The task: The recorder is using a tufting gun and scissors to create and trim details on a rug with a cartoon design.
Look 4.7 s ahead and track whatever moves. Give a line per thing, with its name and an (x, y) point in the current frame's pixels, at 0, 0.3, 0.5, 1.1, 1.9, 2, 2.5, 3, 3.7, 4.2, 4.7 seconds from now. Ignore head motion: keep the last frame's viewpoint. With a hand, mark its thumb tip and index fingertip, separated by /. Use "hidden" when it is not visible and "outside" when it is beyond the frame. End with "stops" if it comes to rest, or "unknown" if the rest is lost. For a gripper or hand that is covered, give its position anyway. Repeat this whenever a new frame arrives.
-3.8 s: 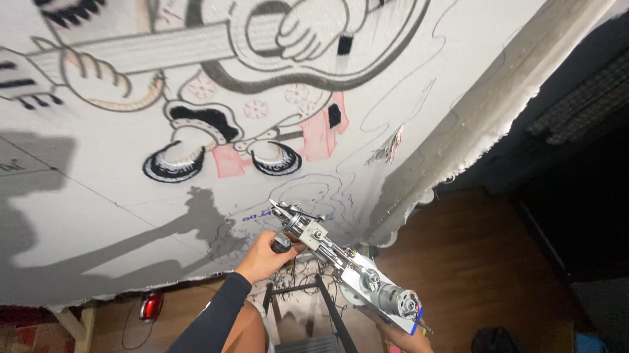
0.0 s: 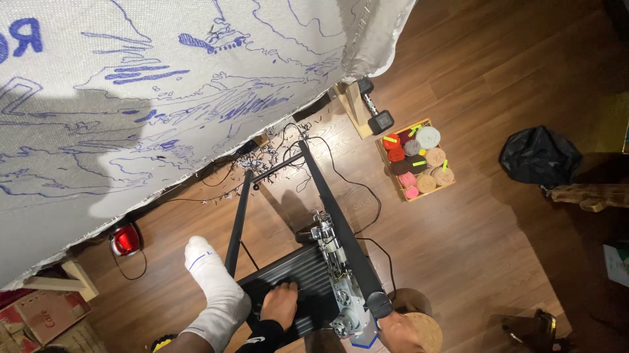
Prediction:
silver tufting gun: hidden (342, 287) (340, 286) (328, 295) hidden hidden hidden hidden hidden hidden hidden
small steel scissors: hidden hidden (299, 287) (309, 235) (219, 108) (135, 51) hidden hidden hidden hidden hidden
left hand: (294, 303)/(293, 293) (303, 280)/(303, 272) (307, 267)/(309, 264) (288, 211)/(297, 205) (137, 182)/(153, 162) (45, 159)/(65, 139) unknown

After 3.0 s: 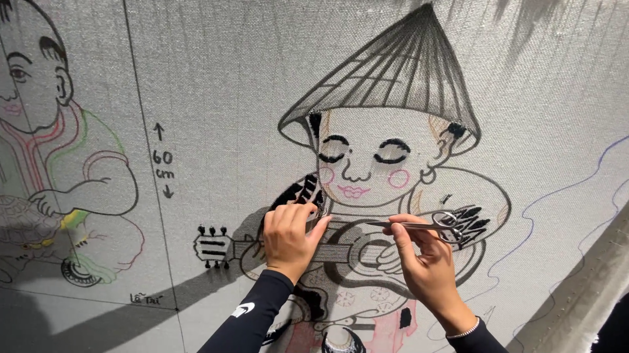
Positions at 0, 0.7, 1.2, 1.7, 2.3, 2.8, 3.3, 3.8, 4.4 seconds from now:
small steel scissors: (421, 226) (454, 189) (449, 178) (454, 178) (455, 177) (458, 175) (459, 174) (456, 170) (452, 174)
left hand: (328, 221)/(310, 209) (390, 206)/(380, 183) (399, 175)/(397, 137) (395, 175)/(400, 141) (396, 175)/(400, 140) (393, 176)/(401, 140) stops
right hand: (396, 230)/(392, 222) (429, 182)/(435, 172) (428, 170)/(433, 159) (426, 167)/(432, 157) stops

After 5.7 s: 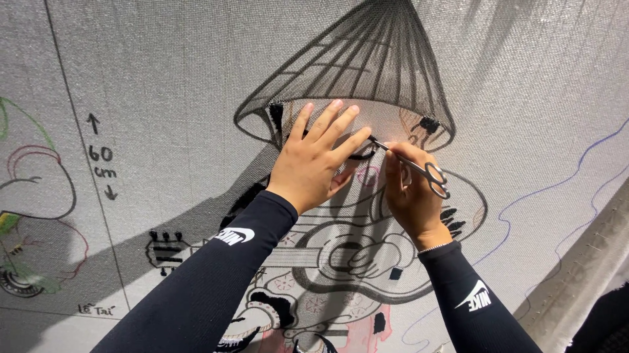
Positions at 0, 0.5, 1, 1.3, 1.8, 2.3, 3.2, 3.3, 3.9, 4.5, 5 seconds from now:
left hand: (353, 168)/(368, 128) (352, 170)/(367, 128) (351, 171)/(366, 129) (350, 170)/(364, 129) (349, 172)/(365, 130) (344, 175)/(364, 132) (343, 174)/(364, 131) stops

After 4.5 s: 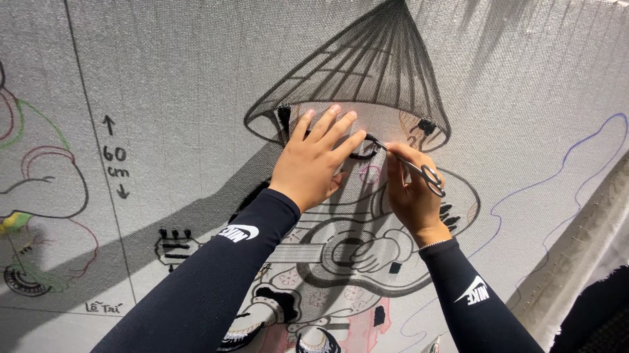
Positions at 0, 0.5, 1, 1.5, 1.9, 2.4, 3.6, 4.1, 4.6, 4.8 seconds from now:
small steel scissors: (411, 166) (413, 164) (415, 162) (412, 163) (419, 164) (425, 168) (419, 165) (416, 156) stops
left hand: (337, 173)/(362, 130) (337, 172)/(362, 131) (339, 175)/(363, 132) (341, 177)/(363, 132) (340, 175)/(364, 132) (343, 178)/(374, 142) (341, 181)/(370, 143) (338, 180)/(368, 140) stops

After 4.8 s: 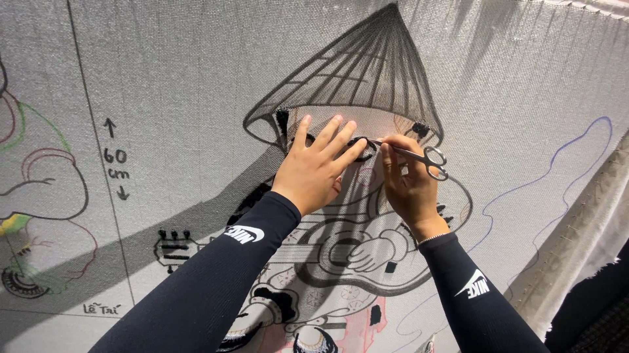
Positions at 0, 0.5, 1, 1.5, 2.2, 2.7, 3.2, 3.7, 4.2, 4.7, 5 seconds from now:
left hand: (336, 180)/(364, 139) (336, 178)/(364, 139) (337, 181)/(364, 139) (337, 176)/(357, 132) (337, 176)/(352, 124) (336, 175)/(355, 128) (336, 179)/(354, 131) stops

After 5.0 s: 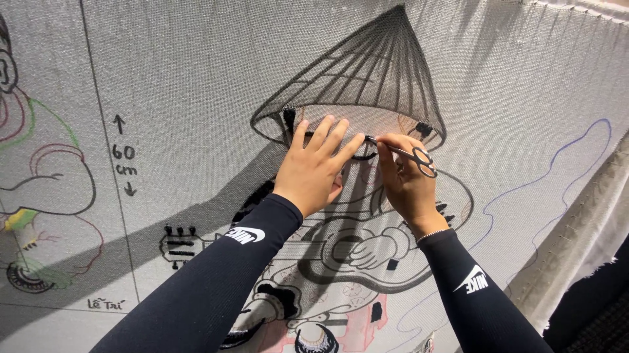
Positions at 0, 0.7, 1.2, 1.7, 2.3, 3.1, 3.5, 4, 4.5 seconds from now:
small steel scissors: (403, 153) (414, 154) (414, 154) (414, 154) (410, 155) (460, 152) (409, 157) (401, 150) (404, 147)
left hand: (337, 180)/(360, 134) (339, 180)/(355, 130) (338, 178)/(359, 134) (343, 183)/(367, 140) (343, 184)/(367, 141) (361, 146)/(357, 126) (358, 143)/(354, 122) stops
right hand: (382, 146)/(382, 140) (388, 146)/(386, 139) (388, 146)/(386, 140) (387, 145)/(385, 138) (386, 148)/(385, 140) (428, 138)/(424, 133) (380, 145)/(380, 136) (373, 143)/(376, 135) (378, 138)/(378, 133)

